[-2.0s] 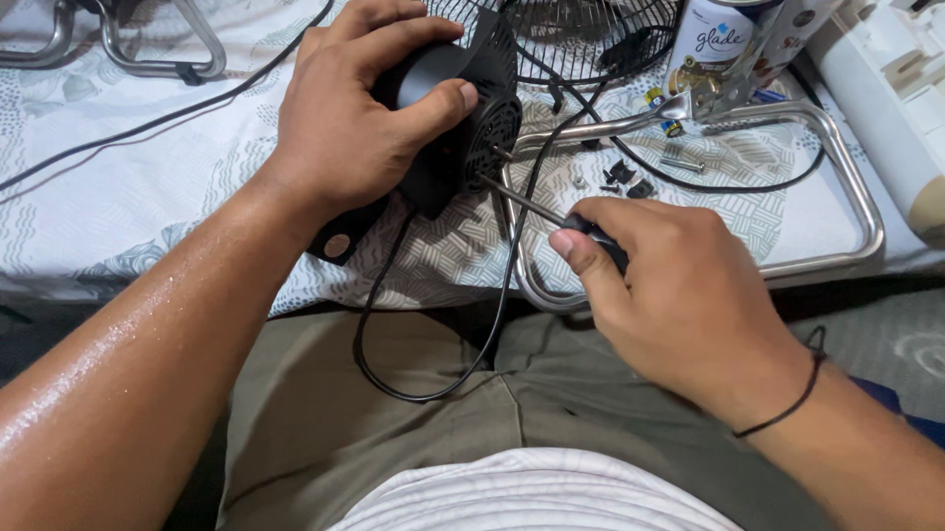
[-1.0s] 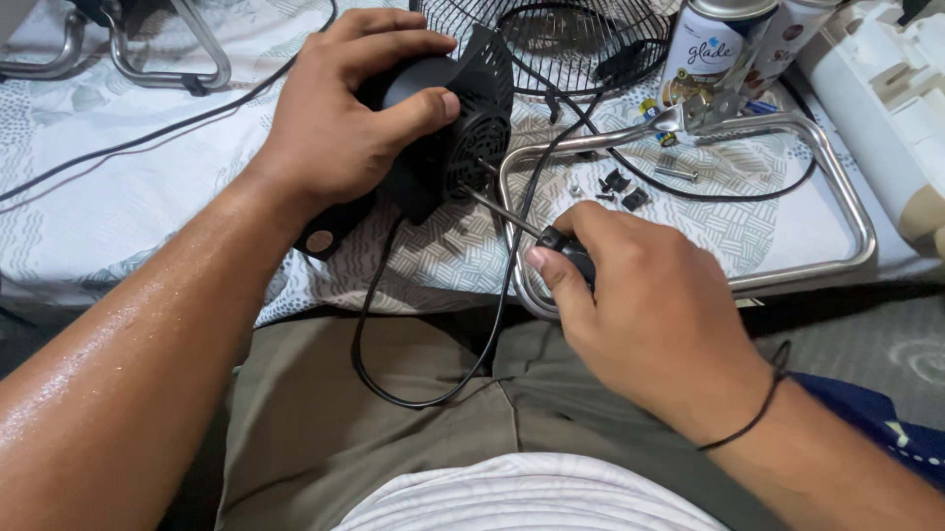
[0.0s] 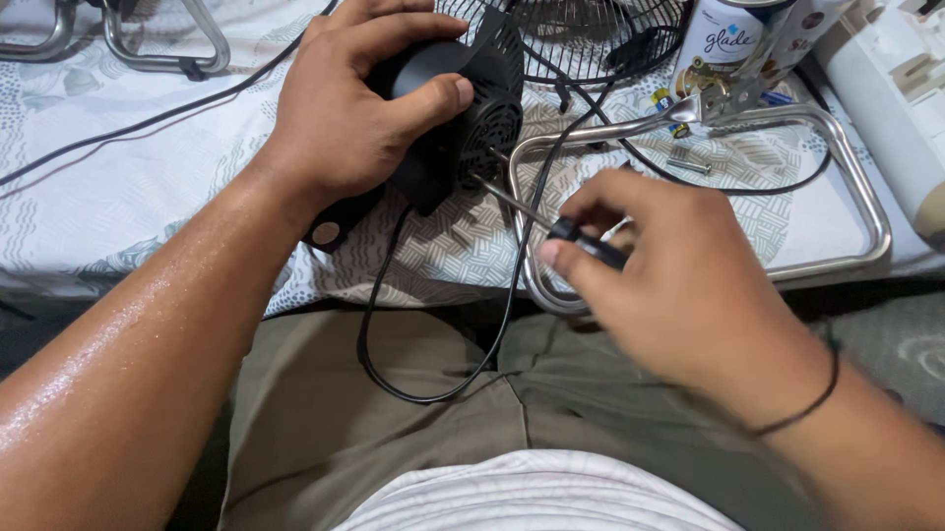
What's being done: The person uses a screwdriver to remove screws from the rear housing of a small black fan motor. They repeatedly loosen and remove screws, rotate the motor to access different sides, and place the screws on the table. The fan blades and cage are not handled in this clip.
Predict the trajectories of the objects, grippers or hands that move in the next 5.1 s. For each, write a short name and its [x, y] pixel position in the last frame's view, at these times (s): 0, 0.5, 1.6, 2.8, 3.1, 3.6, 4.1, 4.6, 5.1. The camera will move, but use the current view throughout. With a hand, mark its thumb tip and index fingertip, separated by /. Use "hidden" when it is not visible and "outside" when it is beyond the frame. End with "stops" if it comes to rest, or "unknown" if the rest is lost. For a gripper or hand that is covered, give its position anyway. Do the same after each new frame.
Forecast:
black fan motor: [443, 118] [440, 119] [441, 115] [441, 114] [441, 113] [440, 113] [426, 97] [410, 79] [370, 70]
black-handled screwdriver: [564, 232] [556, 240] [561, 228] [557, 244] [563, 228] [556, 236] [558, 234] [615, 202] [608, 162]
right hand: [567, 249]/[585, 241] [561, 261]/[565, 247] [559, 236]/[575, 242] [566, 214]/[550, 262] [563, 234]/[560, 236] [551, 252]/[565, 248] [545, 233]/[550, 265] [625, 183]/[595, 221] [635, 170]/[602, 172]

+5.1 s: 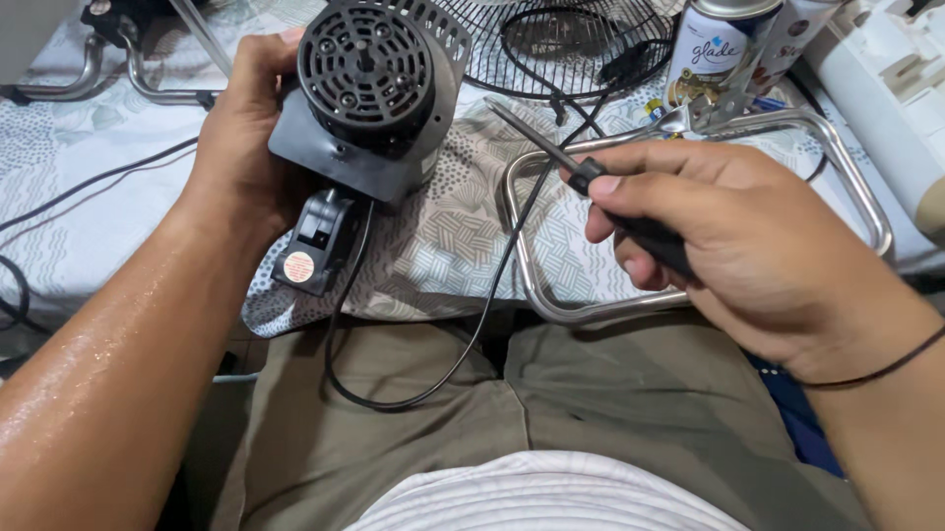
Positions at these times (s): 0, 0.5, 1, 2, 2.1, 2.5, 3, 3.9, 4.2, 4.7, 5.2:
black fan motor: [365, 100] [376, 92] [377, 93] [349, 95] [350, 95] [362, 98] [381, 102] [427, 124] stops
black-handled screwdriver: [588, 177] [568, 193] [570, 194] [574, 185] [574, 185] [552, 137] [558, 137] [607, 200] [580, 217] [561, 221] [563, 220]
left hand: [293, 40]/[341, 47] [334, 44]/[345, 10] [424, 149]/[376, 5] [389, 146]/[345, 1] [390, 150]/[345, 3] [401, 173]/[362, 9] [410, 183]/[385, 14] [439, 201]/[461, 81] [442, 201]/[480, 102] [451, 198]/[473, 103] [449, 194]/[474, 97]
right hand: [612, 184]/[584, 186] [589, 207]/[562, 190] [591, 208]/[562, 186] [600, 195]/[571, 177] [596, 193]/[569, 177] [566, 162]/[549, 127] [558, 147]/[556, 122] [609, 226]/[614, 186] [582, 246]/[587, 210] [556, 243]/[565, 206] [563, 245]/[569, 211]

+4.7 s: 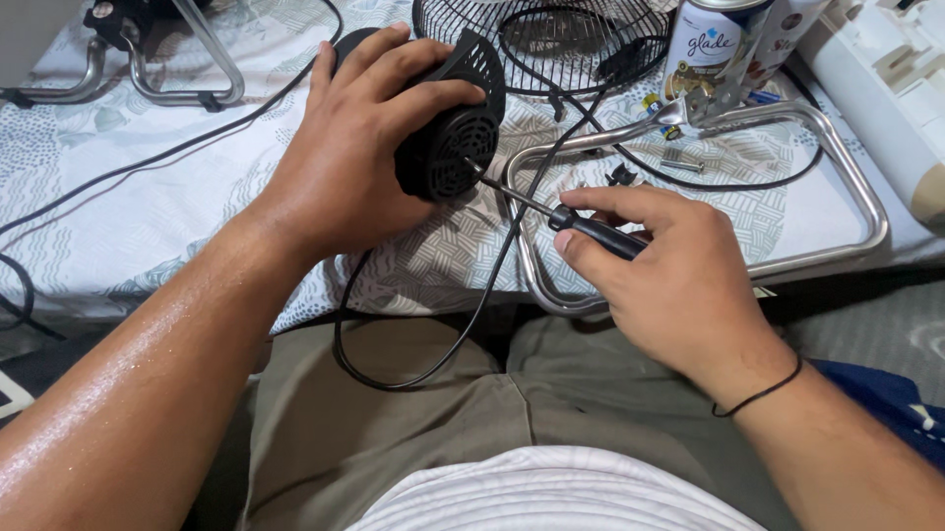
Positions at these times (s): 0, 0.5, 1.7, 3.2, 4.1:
black-handled screwdriver: [564, 218] [566, 217] [551, 224] stops
right hand: [560, 240]/[568, 203] [566, 242]/[572, 209] [543, 241]/[562, 235] [538, 238]/[559, 243] [522, 233]/[553, 223]

